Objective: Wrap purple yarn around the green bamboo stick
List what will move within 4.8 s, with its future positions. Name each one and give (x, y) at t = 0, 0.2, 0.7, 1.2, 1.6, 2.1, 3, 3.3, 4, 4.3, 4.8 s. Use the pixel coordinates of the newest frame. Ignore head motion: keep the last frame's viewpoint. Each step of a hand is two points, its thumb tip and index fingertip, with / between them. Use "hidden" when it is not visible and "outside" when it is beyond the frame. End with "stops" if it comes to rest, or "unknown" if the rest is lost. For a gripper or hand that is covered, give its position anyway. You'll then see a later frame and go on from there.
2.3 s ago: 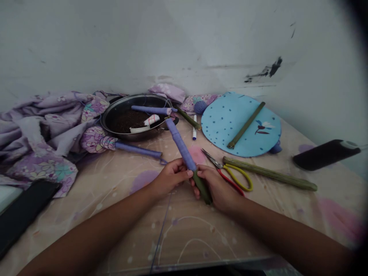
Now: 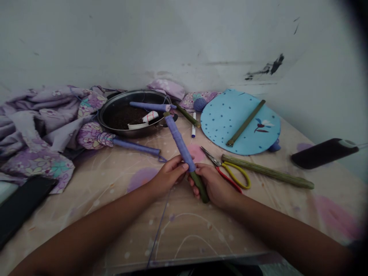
left hand: (192, 165)/(193, 164) (193, 166)/(192, 166) (196, 170)/(192, 165) stops

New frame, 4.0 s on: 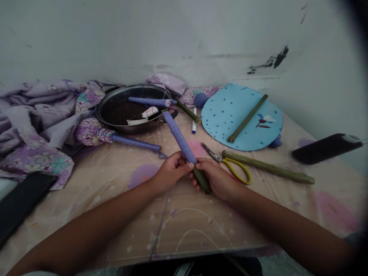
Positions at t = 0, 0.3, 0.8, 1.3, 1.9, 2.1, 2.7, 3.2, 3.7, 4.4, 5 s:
right hand: (195, 167)/(192, 168) (196, 165)/(195, 169) (196, 167)/(194, 173) (196, 167)/(193, 172) (196, 165)/(195, 171) (196, 166)/(193, 170) (196, 167)/(194, 174) (201, 172)/(194, 173) (197, 167)/(194, 173) (192, 185)/(182, 170) (190, 173)/(185, 167)

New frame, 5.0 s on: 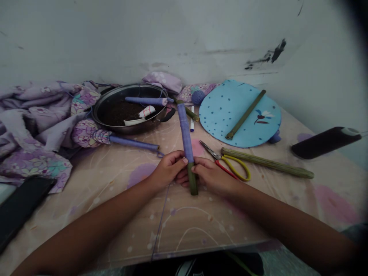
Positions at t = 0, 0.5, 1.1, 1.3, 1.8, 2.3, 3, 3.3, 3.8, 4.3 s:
left hand: (191, 160)/(190, 163) (194, 164)/(195, 160) (194, 165)/(192, 159) (193, 164)/(190, 160) (193, 164)/(193, 161) (194, 165)/(192, 162) (195, 163)/(193, 160) (194, 165)/(193, 161) stops
right hand: (188, 172)/(184, 166) (193, 164)/(191, 168) (195, 163)/(192, 169) (194, 163)/(191, 164) (194, 162)/(190, 164) (194, 164)/(191, 166) (196, 162)/(193, 163) (197, 163)/(193, 166) (197, 164)/(192, 166) (196, 165)/(193, 171)

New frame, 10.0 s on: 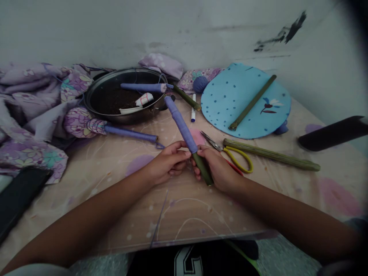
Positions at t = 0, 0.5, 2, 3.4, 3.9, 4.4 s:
green bamboo stick partly wrapped in purple yarn: (189, 140) (186, 143) (182, 138) (191, 131) (193, 133) (187, 132)
left hand: (193, 154)/(191, 150) (194, 152)/(192, 151) (193, 154)/(191, 150) (194, 154)/(194, 149) (199, 159)/(197, 149) (194, 152)/(191, 148)

